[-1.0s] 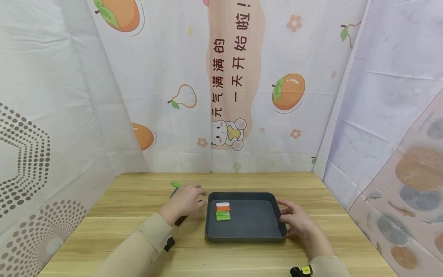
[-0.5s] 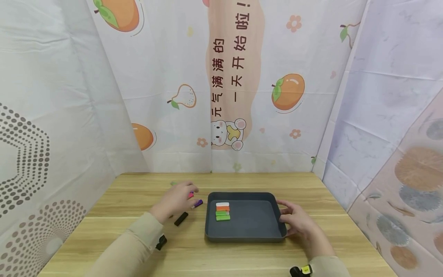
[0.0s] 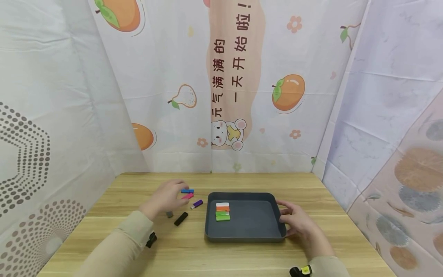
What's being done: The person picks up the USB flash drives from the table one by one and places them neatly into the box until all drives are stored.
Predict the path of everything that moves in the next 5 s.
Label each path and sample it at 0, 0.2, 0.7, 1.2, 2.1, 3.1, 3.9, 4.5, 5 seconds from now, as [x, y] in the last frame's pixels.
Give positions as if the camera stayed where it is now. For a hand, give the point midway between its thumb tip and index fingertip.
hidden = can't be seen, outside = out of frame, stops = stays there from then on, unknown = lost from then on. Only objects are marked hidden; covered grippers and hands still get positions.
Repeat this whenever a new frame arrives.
gray USB flash drive: [169, 213] [169, 213] [169, 213] [169, 212] [169, 211] [171, 215] [171, 217] [173, 215] [178, 210]
left hand: [187, 197] [183, 197] [177, 200] [174, 208] [169, 218] [166, 221] [165, 221] [167, 221] [173, 216]

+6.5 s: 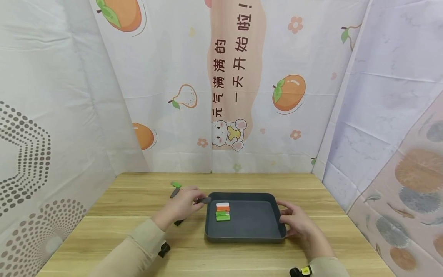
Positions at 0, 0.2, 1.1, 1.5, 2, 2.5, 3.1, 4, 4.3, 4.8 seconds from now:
gray USB flash drive: [205, 200] [208, 201] [220, 208] [222, 213] [225, 217] [225, 221] stops
left hand: [203, 204] [205, 205] [216, 214] [218, 218] [220, 223] [221, 226] [221, 228] [221, 226] [221, 220] [216, 205]

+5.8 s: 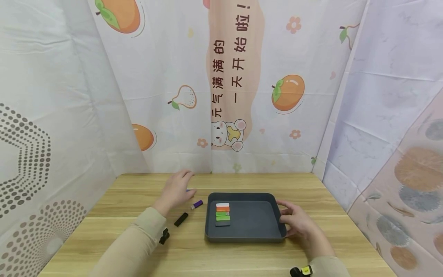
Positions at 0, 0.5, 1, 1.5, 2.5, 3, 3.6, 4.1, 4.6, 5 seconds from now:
gray USB flash drive: hidden hidden hidden hidden [175, 193] [175, 197] [176, 201] stops
left hand: [193, 184] [187, 186] [182, 191] [178, 198] [177, 205] [174, 210] [173, 204] [171, 209] stops

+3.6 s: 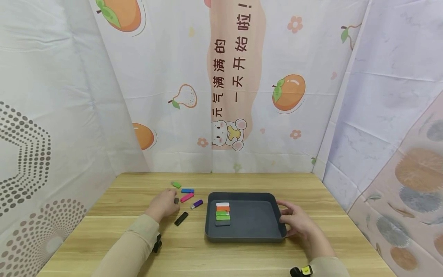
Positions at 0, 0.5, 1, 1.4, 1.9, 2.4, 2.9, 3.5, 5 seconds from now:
gray USB flash drive: [176, 200] [176, 201] [176, 202] [177, 202] [176, 202] [174, 198] [177, 190] [189, 185] [217, 189]
left hand: [173, 203] [171, 208] [169, 209] [168, 209] [169, 210] [169, 206] [172, 197] [184, 191] [213, 193]

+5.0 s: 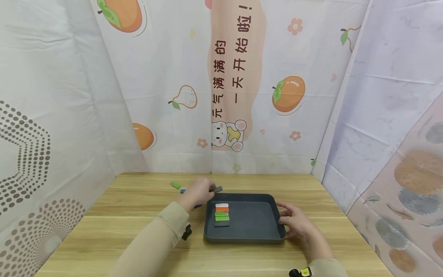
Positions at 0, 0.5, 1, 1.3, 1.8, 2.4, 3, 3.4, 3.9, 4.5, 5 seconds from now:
gray USB flash drive: [217, 189] [225, 192] [232, 190] [235, 190] [239, 193] [240, 200] [239, 203] [239, 205] stops
left hand: [213, 193] [220, 196] [226, 195] [230, 195] [234, 197] [234, 202] [232, 202] [231, 203] [231, 203] [231, 197] [227, 182]

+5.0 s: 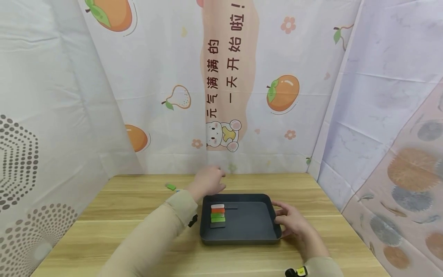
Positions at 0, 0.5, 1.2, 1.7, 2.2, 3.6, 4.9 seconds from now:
left hand: [223, 183] [202, 171] [175, 170] [169, 175] [168, 187] [171, 197] [170, 201]

